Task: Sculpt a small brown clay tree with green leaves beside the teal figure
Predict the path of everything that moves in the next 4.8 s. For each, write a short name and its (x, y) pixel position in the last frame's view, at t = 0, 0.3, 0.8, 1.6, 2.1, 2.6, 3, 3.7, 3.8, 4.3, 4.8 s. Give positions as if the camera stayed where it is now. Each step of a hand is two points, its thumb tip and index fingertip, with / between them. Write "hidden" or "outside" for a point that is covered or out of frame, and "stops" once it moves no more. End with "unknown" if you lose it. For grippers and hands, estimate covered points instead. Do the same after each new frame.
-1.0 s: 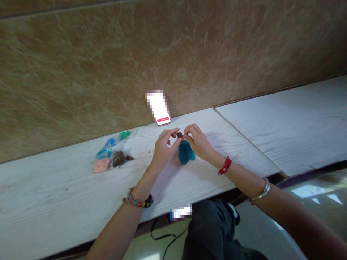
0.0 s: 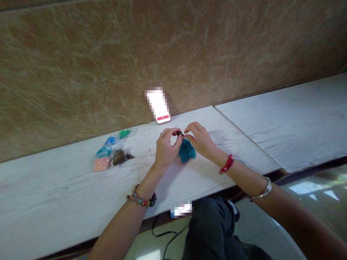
teal clay figure: (186, 149) (186, 149) (187, 149) (186, 148) (185, 148) (186, 148) (183, 143) (185, 141) stops
left hand: (180, 136)/(181, 131) (180, 137)/(181, 132) (180, 137)/(182, 132) (178, 136)/(178, 128) (172, 141)/(173, 138) (185, 143)/(181, 135) (182, 141)/(174, 135) (191, 147)/(183, 136) (189, 146)/(183, 135) (182, 143)/(181, 132) (181, 146)/(181, 134)
right hand: (185, 135)/(183, 135) (187, 134)/(184, 136) (186, 134)/(182, 137) (189, 135)/(182, 134) (187, 140)/(186, 133) (189, 142)/(188, 140) (187, 145)/(186, 144) (188, 139)/(183, 130) (187, 140)/(183, 131) (187, 140)/(188, 132) (188, 141)/(187, 131)

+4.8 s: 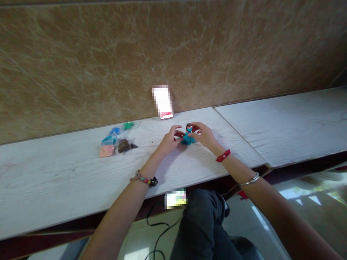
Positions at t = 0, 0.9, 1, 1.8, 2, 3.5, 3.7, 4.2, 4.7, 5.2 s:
tapered piece of brown clay: (134, 146) (134, 146) (134, 146) (132, 144) (132, 144) (143, 143) (145, 143) (147, 143) (140, 140) (145, 143)
thin brown clay strand: hidden hidden hidden hidden hidden hidden hidden hidden (157, 129) (156, 141)
left hand: (182, 139)/(182, 129) (133, 137)/(135, 134) (132, 139)/(132, 135) (139, 147)/(138, 143) (138, 148)/(137, 146) (143, 142)/(144, 142) (145, 142)/(145, 142) (147, 143)/(147, 142) (141, 141)/(141, 140) (144, 145)/(146, 142)
right hand: (188, 135)/(189, 126) (155, 148)/(151, 143) (154, 148)/(150, 142) (156, 149)/(155, 148) (156, 147)/(156, 147) (152, 138)/(150, 140) (150, 140)/(148, 139) (151, 140)/(149, 143) (157, 129)/(155, 131) (153, 144)/(155, 145)

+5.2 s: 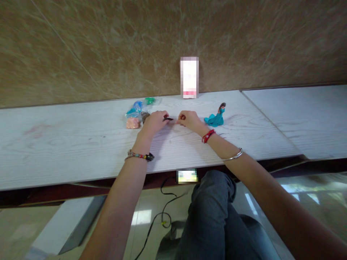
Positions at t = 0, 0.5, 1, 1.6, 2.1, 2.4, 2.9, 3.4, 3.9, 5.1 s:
thin brown clay strand: (180, 118) (186, 127) (189, 129) (193, 132) (192, 131) (191, 133) (198, 132) (195, 130) (197, 132) hidden
right hand: (177, 121)/(178, 122) (185, 129)/(185, 130) (191, 135)/(188, 128) (195, 141)/(192, 133) (195, 141)/(192, 131) (193, 133)/(189, 135) (198, 133)/(196, 135) (196, 136)/(193, 133) (198, 140)/(194, 135) (203, 143)/(197, 138)

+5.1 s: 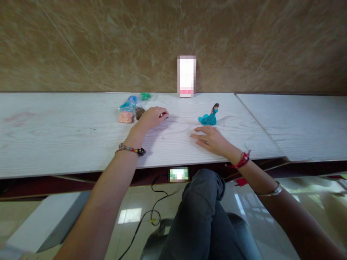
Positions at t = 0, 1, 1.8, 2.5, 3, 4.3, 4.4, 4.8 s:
thin brown clay strand: hidden (191, 135) (190, 134) (189, 133) (190, 130) (190, 129) stops
right hand: (195, 141)/(190, 136) (196, 143)/(190, 137) (194, 143)/(187, 138) (191, 132)/(190, 135) (193, 137)/(190, 131) (187, 138)/(186, 132) (187, 137)/(186, 131) (190, 138)/(186, 131)

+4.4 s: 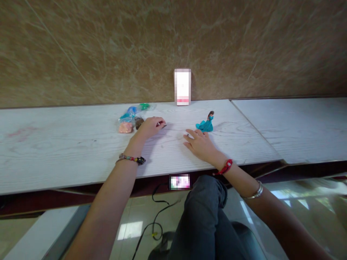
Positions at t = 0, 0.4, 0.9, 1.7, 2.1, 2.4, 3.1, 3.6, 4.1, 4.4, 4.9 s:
thin brown clay strand: (188, 135) (188, 136) (188, 139) (190, 133) (215, 118) (211, 118) stops
left hand: (165, 124)/(166, 126) (165, 124)/(166, 126) (164, 124)/(165, 126) (164, 124)/(165, 126) (191, 115)/(193, 113) (204, 109)/(205, 108) (208, 114)/(207, 116) (207, 113)/(208, 115) (210, 114)/(208, 116) stops
right hand: (186, 145)/(185, 139) (189, 145)/(186, 138) (190, 140)/(186, 136) (194, 132)/(191, 135) (217, 117)/(213, 120) (213, 120)/(210, 121) (212, 119)/(211, 120) (212, 119)/(210, 120) (212, 119)/(210, 119) (212, 121)/(212, 120) (211, 122)/(212, 121)

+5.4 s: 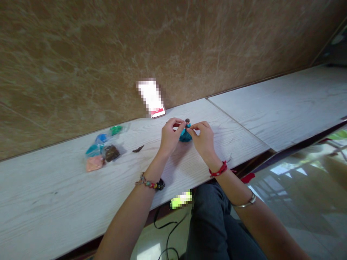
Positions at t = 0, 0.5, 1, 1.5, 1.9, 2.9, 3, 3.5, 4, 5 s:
teal clay figure: (185, 133) (185, 133) (185, 133) (185, 133) (187, 133) (187, 132) (188, 133) (186, 133) (187, 135) (184, 112)
left hand: (186, 123)/(185, 124) (186, 123)/(185, 124) (185, 123)/(185, 124) (186, 123)/(185, 125) (186, 123)/(185, 124) (188, 139)/(185, 129) (189, 140)/(187, 131) (186, 137)/(185, 129) (182, 138)/(181, 128) (170, 136)/(170, 133)
right hand: (189, 128)/(189, 130) (189, 131)/(191, 131) (189, 129)/(188, 130) (188, 129)/(189, 130) (190, 124)/(192, 124) (195, 130)/(194, 119) (195, 134)/(192, 120) (192, 136)/(188, 125) (193, 134)/(190, 124) (181, 114)/(182, 102)

